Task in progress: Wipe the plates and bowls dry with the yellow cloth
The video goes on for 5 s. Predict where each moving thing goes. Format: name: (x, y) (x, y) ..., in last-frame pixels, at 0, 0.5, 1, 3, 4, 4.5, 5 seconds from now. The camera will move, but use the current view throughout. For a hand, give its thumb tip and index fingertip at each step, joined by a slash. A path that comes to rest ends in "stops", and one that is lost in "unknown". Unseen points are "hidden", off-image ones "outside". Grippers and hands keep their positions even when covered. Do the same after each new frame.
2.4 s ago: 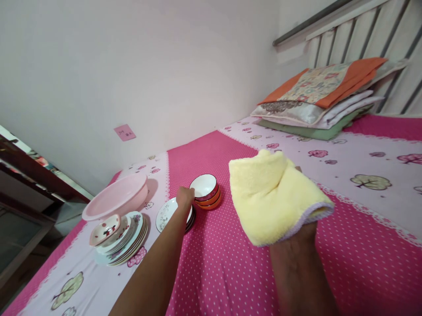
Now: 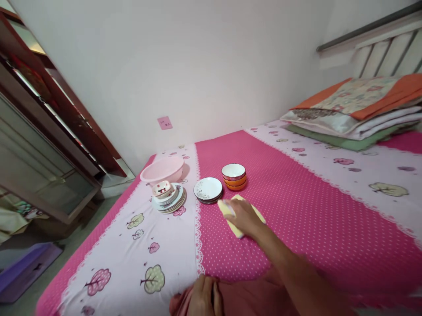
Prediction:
pink square dish with cat picture: (162, 189) (162, 189) (162, 189) (162, 189) (166, 192) (162, 193) (177, 203)
stack of small white plates with red flowers: (166, 196) (166, 196) (166, 196) (166, 196) (169, 200) (166, 200) (180, 212)
right hand: (226, 213)/(225, 203) (255, 249)/(250, 228) outside/(245, 310) (212, 223)/(209, 227) unknown

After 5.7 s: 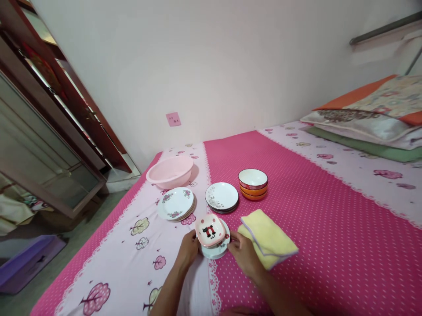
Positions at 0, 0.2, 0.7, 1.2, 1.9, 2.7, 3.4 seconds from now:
pink square dish with cat picture: (210, 230) (211, 229) (211, 229) (210, 227) (206, 256) (198, 308) (221, 303)
left hand: (204, 234)/(205, 234) (205, 226)/(204, 229) (193, 242)/(194, 243) (204, 225)/(199, 227) unknown
right hand: (227, 244)/(223, 234) (232, 255)/(228, 238) (260, 257)/(259, 234) (262, 255)/(260, 235) (262, 255)/(260, 235) (273, 228)/(263, 224) (268, 252)/(250, 233)

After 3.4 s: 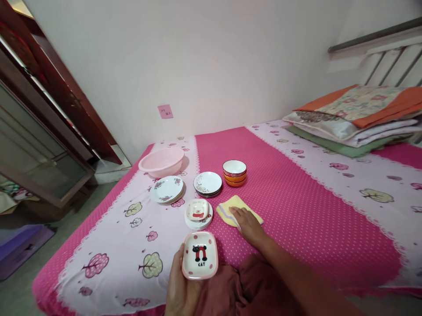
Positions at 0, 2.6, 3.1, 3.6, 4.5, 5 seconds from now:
yellow cloth with lilac trim: (237, 212) (236, 235) (231, 232) (249, 236) (242, 236) (259, 240)
pink square dish with cat picture: (200, 255) (218, 232) (214, 231) (227, 228) (223, 231) (230, 229)
left hand: (187, 246)/(191, 236) (209, 227)/(225, 216) (212, 219)/(226, 214) (234, 236)/(222, 210) (222, 226)/(226, 213) (218, 224)/(228, 222)
right hand: (240, 225)/(228, 212) (232, 246)/(225, 241) (227, 243)/(223, 243) (243, 238)/(234, 229) (234, 254)/(230, 233) (239, 243)/(235, 227)

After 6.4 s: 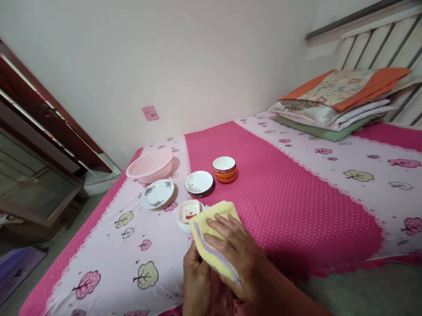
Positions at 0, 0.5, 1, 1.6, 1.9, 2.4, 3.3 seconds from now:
yellow cloth with lilac trim: (217, 239) (245, 230) (226, 241) (238, 225) (228, 225) (228, 238) (231, 254)
pink square dish with cat picture: hidden (215, 230) (208, 218) (219, 230) (214, 233) (205, 218) (193, 182)
left hand: (219, 245)/(216, 232) (209, 242)/(210, 234) (212, 231)/(207, 221) (217, 240)/(215, 227) (213, 231)/(211, 223) (202, 234)/(202, 225) (193, 186)/(195, 190)
right hand: (220, 263)/(203, 238) (235, 212)/(229, 211) (228, 263)/(213, 242) (236, 222)/(230, 206) (236, 243)/(224, 219) (230, 276)/(205, 257) (239, 238)/(235, 238)

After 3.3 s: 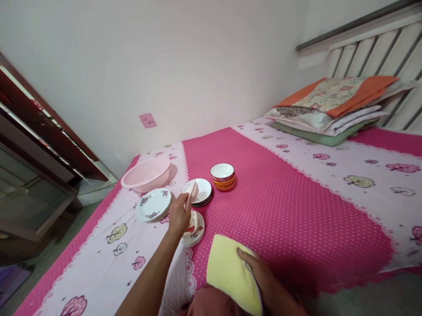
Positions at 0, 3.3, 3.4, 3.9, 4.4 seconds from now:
yellow cloth with lilac trim: (233, 272) (239, 214) (235, 212) (270, 240) (272, 243)
white square dish with red picture: (191, 225) (191, 225) (191, 225) (193, 231) (195, 238)
right hand: (241, 254)/(237, 253) (245, 206)/(238, 199) (243, 208)/(235, 201) (275, 236)/(263, 229) (274, 236)/(266, 226)

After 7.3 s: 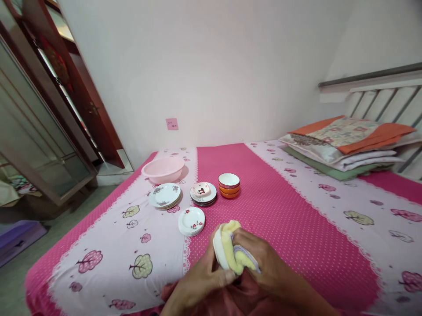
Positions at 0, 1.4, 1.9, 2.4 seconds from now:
yellow cloth with lilac trim: (235, 248) (232, 253) (231, 269) (262, 268)
white square dish with red picture: (220, 248) hidden (217, 246) (234, 257)
right hand: (233, 257)/(234, 261) (232, 265)/(225, 243) (230, 293)/(227, 279) (254, 253)/(250, 241)

